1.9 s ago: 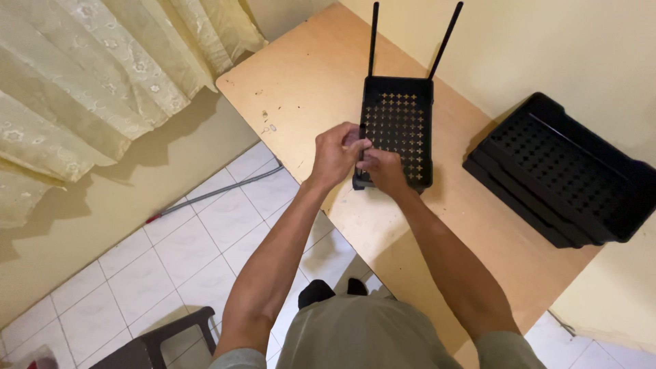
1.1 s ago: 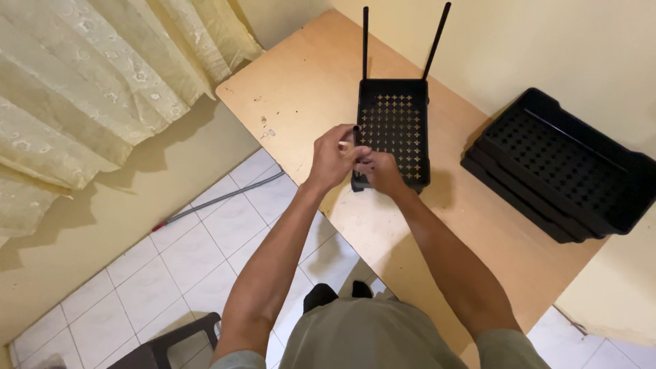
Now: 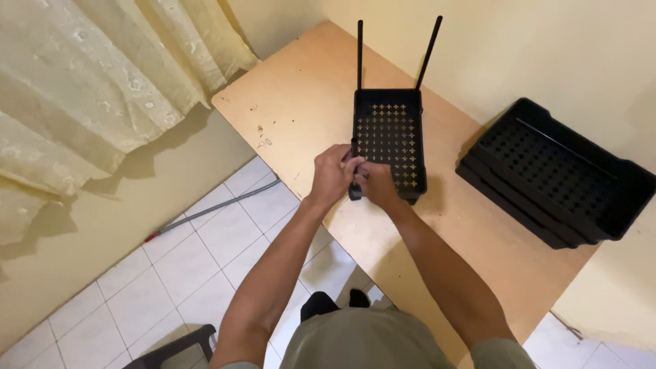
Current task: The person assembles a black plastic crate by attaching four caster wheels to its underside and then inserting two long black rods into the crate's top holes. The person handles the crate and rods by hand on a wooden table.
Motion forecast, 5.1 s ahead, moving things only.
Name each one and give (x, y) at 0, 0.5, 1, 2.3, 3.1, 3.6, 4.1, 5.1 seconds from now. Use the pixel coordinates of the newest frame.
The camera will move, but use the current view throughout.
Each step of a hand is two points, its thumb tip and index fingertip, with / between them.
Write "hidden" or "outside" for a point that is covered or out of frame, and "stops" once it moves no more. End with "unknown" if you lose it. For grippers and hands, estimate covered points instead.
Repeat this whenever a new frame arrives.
long black rod: (355, 156) (355, 162) (353, 168) (353, 163) (353, 158) (310, 125) stops
left hand: (360, 158)/(354, 153) (361, 163)/(353, 156) (357, 161)/(353, 155) (361, 164)/(350, 163) (361, 162)/(350, 163) (371, 211)/(373, 190) (353, 196)/(354, 182) (333, 218)/(337, 188)
right hand: (355, 173)/(355, 166) (353, 178)/(357, 173) (357, 178)/(357, 174) (356, 180)/(354, 177) (359, 185)/(362, 168) (427, 179)/(428, 180) (416, 182)/(418, 191) (392, 215)/(392, 223)

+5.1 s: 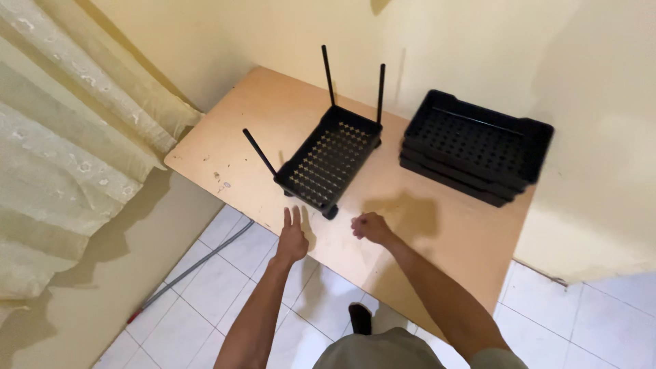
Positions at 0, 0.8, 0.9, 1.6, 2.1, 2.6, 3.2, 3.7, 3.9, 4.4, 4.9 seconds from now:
long black rod: hidden hidden hidden hidden hidden hidden (453, 135) (457, 128) (462, 127) (460, 148) (411, 280)
left hand: (299, 237)/(296, 208) (398, 346)/(397, 343) (406, 349)/(405, 345) (474, 317)/(473, 312) (453, 247)/(452, 244) (459, 173)/(456, 173) (452, 162)/(444, 160) (461, 167)/(451, 159) (467, 162)/(454, 150) (465, 212)/(454, 200) (425, 326)/(406, 308)
right hand: (351, 220)/(353, 228) (490, 339)/(483, 337) (505, 346)/(496, 343) (594, 300)/(585, 299) (556, 220)/(550, 220) (512, 158)/(510, 157) (482, 148)/(477, 140) (489, 147)/(484, 140) (494, 142)/(486, 130) (493, 175)/(488, 165) (443, 305)/(432, 295)

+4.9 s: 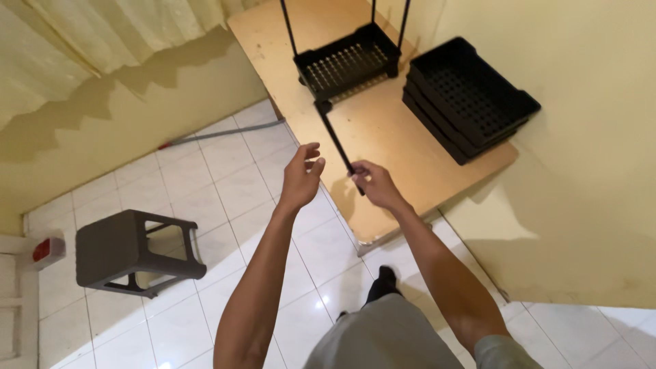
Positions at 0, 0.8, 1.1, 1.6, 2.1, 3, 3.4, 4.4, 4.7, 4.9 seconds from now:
black perforated crate with caster wheels: (347, 63) (347, 63) (347, 63) (334, 48) (332, 48) (320, 28) (306, 12) stops
long black rod: (340, 149) (253, 107) (233, 61) (229, 20) (239, 16) (264, 14) (276, 21) stops
left hand: (322, 158)/(317, 144) (242, 87)/(240, 84) (221, 45)/(219, 41) (218, 9)/(218, 6) (236, 7)/(236, 4) (265, 4)/(262, 2) (273, 3)/outside (275, 12)/(270, 4) (274, 10)/outside (276, 14)/(268, 8)
right hand: (354, 177)/(350, 168) (302, 140)/(299, 137) (320, 115)/(322, 115) (315, 90)/(317, 73) (299, 90)/(305, 81) (294, 71)/(293, 63) (283, 47)/(279, 42) stops

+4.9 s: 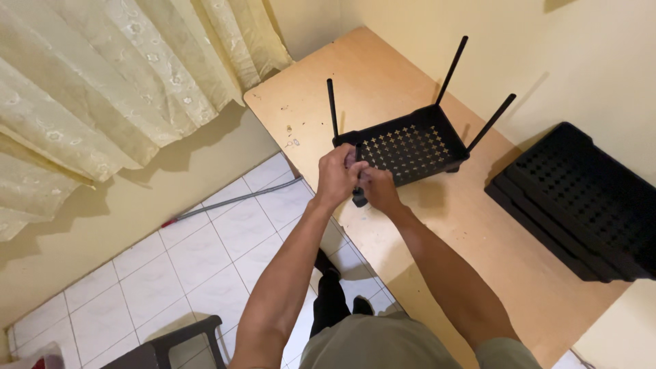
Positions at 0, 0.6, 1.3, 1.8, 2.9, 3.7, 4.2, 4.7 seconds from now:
long black rod: (358, 166) (359, 171) (362, 171) (361, 181) (363, 177) (354, 171) stops
left hand: (366, 164)/(355, 158) (362, 167)/(355, 164) (362, 166)/(357, 163) (361, 175)/(361, 169) (359, 175)/(359, 167) (353, 185)/(351, 183) (365, 199)/(343, 186) (356, 189)/(341, 181)
right hand: (357, 180)/(359, 175) (358, 182)/(358, 174) (359, 182)/(358, 177) (358, 190)/(358, 183) (359, 191)/(356, 186) (432, 182)/(440, 182) (455, 163)/(475, 155) (450, 177)/(459, 166)

